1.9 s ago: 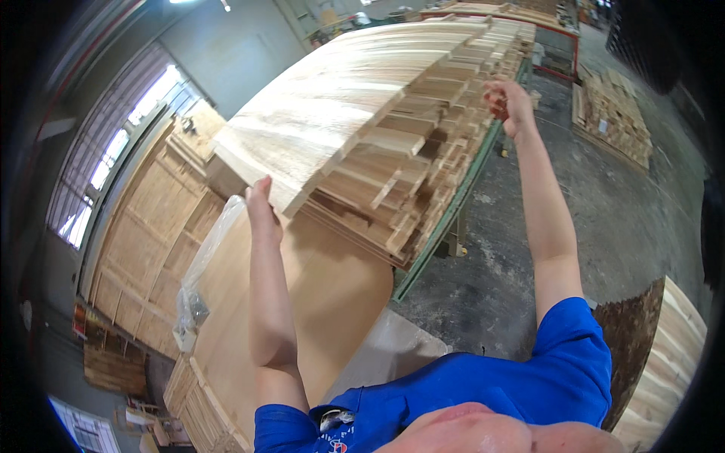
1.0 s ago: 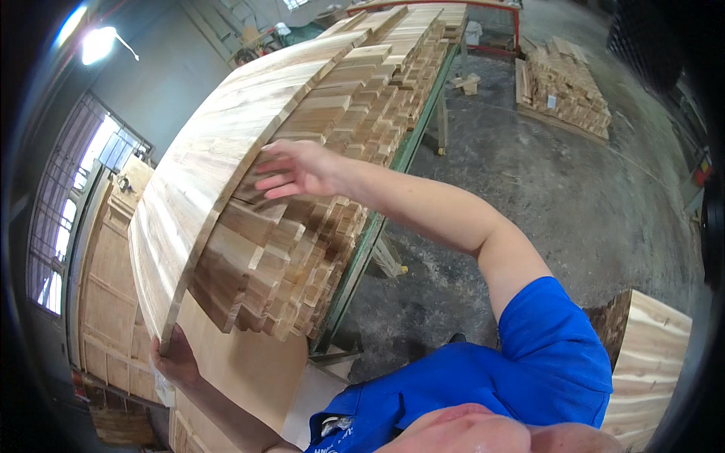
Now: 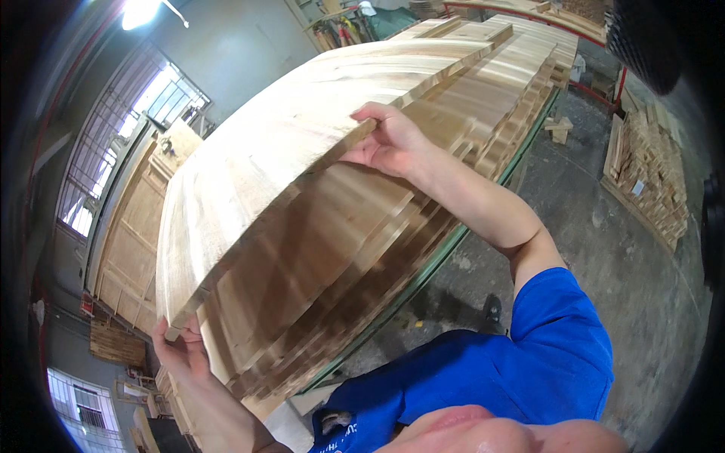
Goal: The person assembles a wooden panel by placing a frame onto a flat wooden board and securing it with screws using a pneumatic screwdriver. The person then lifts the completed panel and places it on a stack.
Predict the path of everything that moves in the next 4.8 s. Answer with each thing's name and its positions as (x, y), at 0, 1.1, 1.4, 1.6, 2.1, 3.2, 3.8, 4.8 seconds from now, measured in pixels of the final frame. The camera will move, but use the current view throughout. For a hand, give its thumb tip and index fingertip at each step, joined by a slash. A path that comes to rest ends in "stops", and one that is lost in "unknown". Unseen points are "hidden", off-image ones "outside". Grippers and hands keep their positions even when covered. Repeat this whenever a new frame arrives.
light wooden panel with frame underneath: (292, 108) (439, 25) (456, 27) (472, 25) (458, 51) (453, 70) hidden hidden
left hand: (161, 320)/(166, 303) (414, 45)/(404, 53) (458, 56)/(450, 59) (469, 77)/(472, 80) (481, 105)/(485, 111) (487, 257)/(489, 251) outside outside
right hand: (354, 113)/(339, 114) (503, 15)/(493, 18) (513, 17)/(504, 21) (527, 25)/(524, 41) (530, 47)/(525, 59) (528, 194)/(522, 202) (452, 332)/(448, 329) outside

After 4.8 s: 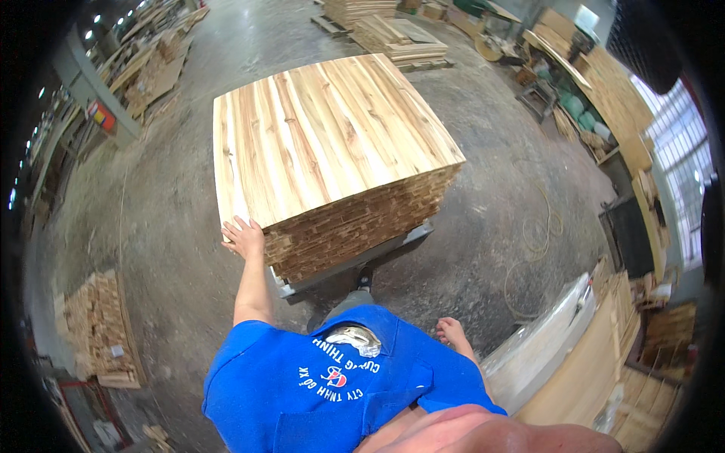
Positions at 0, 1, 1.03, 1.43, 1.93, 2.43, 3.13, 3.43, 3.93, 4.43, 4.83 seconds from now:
striped flat wooden board: (323, 127) (318, 136) (319, 136) (330, 143) (328, 133) (359, 121) (358, 3) (327, 28) (370, 15) (470, 71) (433, 97)
left hand: (250, 219)/(232, 216) (230, 211)/(218, 224) (229, 212)/(217, 225) (211, 234)/(211, 246) (205, 226)/(217, 221) (88, 226)/(111, 213) unknown
right hand: (440, 320)/(438, 319) (447, 146)/(457, 152) (446, 146)/(457, 152) (477, 156)/(473, 168) (517, 157)/(509, 152) (625, 153)/(613, 141) outside (502, 33)/(486, 30) (515, 78)/(503, 81) (566, 189)/(551, 212) (161, 350)/(205, 371)

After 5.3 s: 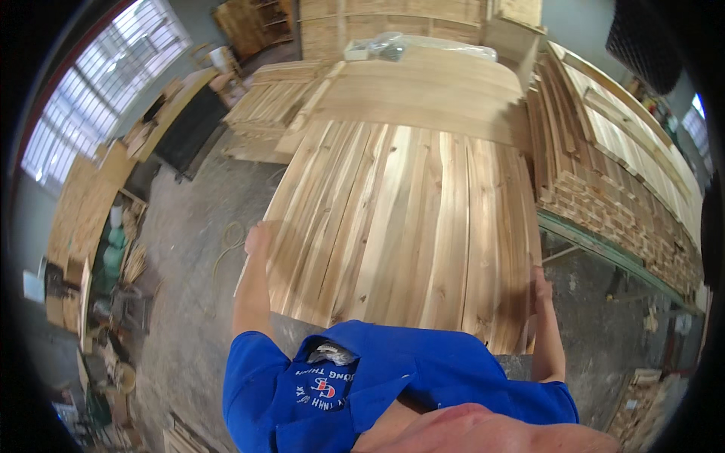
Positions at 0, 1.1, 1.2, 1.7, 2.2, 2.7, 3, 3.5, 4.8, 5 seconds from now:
striped flat wooden board: (402, 221) (402, 170) (396, 163) (410, 153) (410, 150) (407, 152) (408, 141) stops
left hand: (263, 220)/(259, 229) (324, 202)/(331, 207) (327, 196)/(334, 202) (354, 187)/(359, 204) (357, 179)/(360, 192) (360, 172)/(362, 185) (355, 193)/(354, 203) (248, 291)/(248, 300) (228, 200)/(229, 205) (235, 183)/(234, 187)
right hand: (535, 267)/(536, 276) (508, 213)/(514, 217) (506, 202)/(511, 208) (502, 175)/(512, 177) (496, 161)/(500, 167) (491, 159)/(501, 161) (441, 161)/(447, 149) (328, 163)/(332, 154) (336, 142)/(345, 138) (335, 141)/(343, 138)

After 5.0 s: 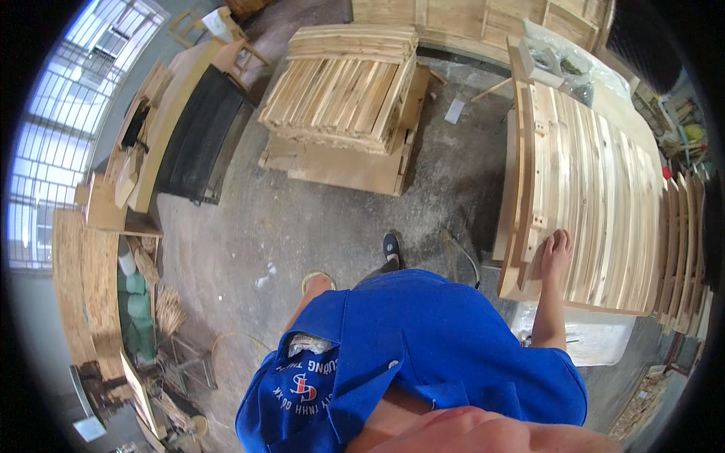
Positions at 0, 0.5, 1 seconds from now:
left hand: (334, 275)/(331, 276) (387, 164)/(383, 167) (421, 110)/(419, 113)
right hand: (552, 236)/(561, 228) (561, 243)/(570, 241) (569, 119)/(577, 121)

